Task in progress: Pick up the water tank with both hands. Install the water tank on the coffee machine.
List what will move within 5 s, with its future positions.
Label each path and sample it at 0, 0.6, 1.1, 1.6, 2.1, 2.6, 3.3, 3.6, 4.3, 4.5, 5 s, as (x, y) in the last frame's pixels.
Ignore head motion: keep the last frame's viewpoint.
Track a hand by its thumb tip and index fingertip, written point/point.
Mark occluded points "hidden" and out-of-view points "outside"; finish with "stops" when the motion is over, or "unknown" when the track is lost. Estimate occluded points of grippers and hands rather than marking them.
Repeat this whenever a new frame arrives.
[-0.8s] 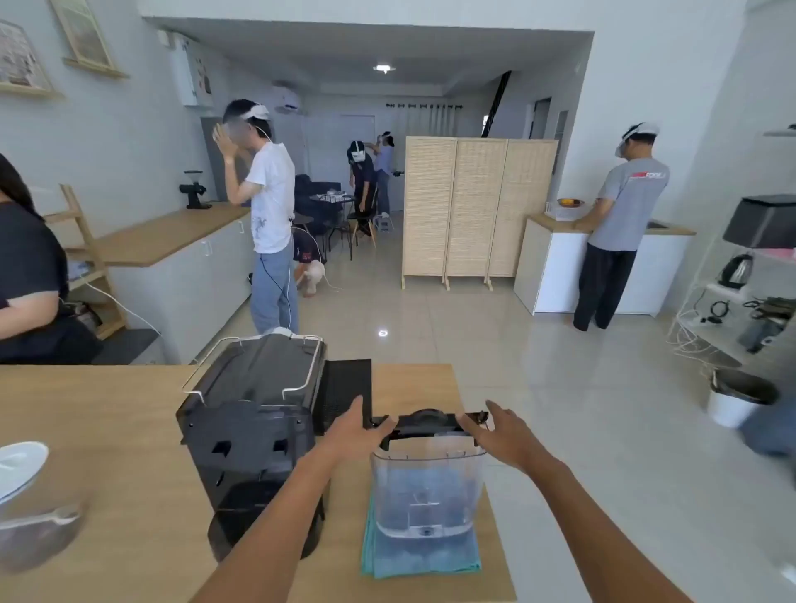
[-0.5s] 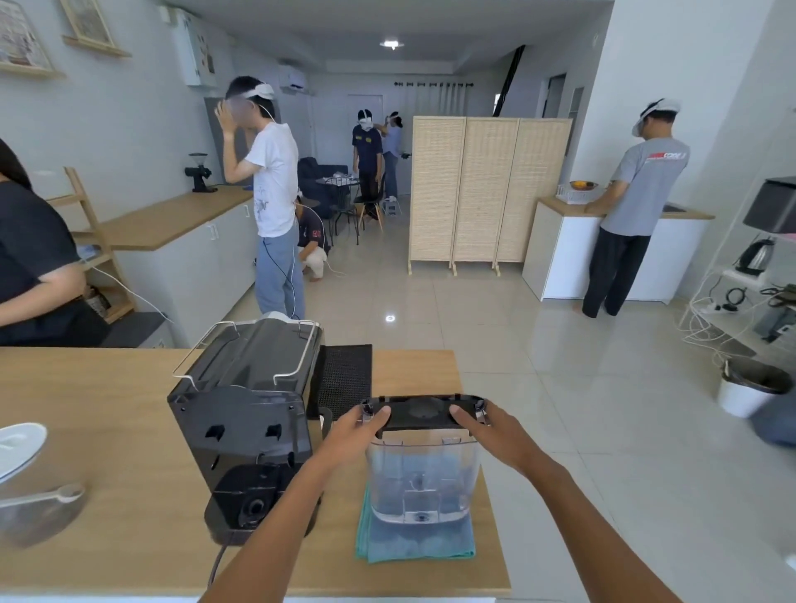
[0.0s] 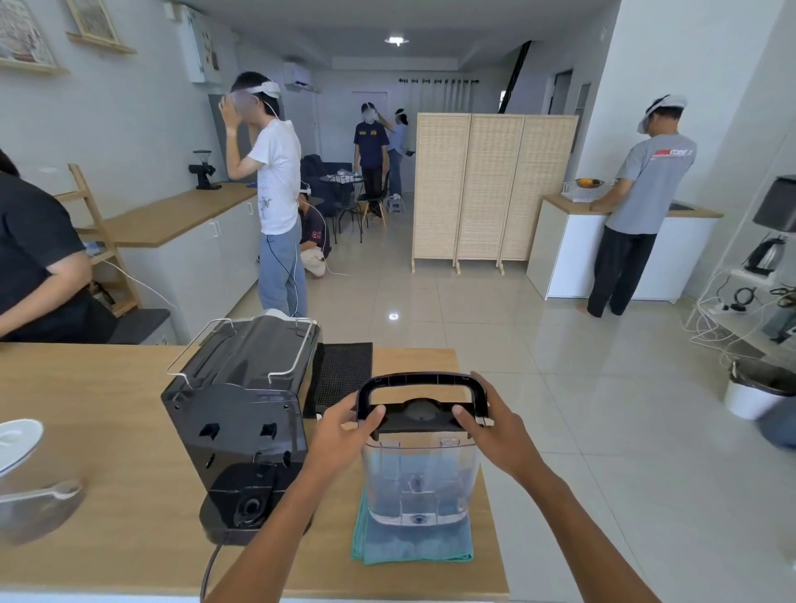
clear water tank with black lid: (420, 463) (419, 462) (420, 462) (420, 462) (421, 462) (372, 464) (218, 473) (192, 468) (196, 453) (204, 456) (215, 458)
left hand: (384, 406)/(385, 394) (393, 415)/(375, 384) (393, 399)/(382, 373) (397, 425)/(380, 383) (410, 459)/(381, 390) (346, 462)/(309, 390) (196, 462)/(161, 386) (174, 453)/(147, 379) (187, 439)/(152, 368) (189, 445)/(160, 379) (178, 456)/(158, 403)
right hand: (454, 406)/(468, 374) (464, 386)/(472, 368) (460, 399)/(477, 369) (456, 426)/(478, 384) (445, 460)/(470, 391) (402, 459)/(438, 381) (244, 455)/(315, 378) (220, 448)/(293, 376) (218, 431)/(288, 374) (225, 441)/(289, 385) (242, 455)/(300, 406)

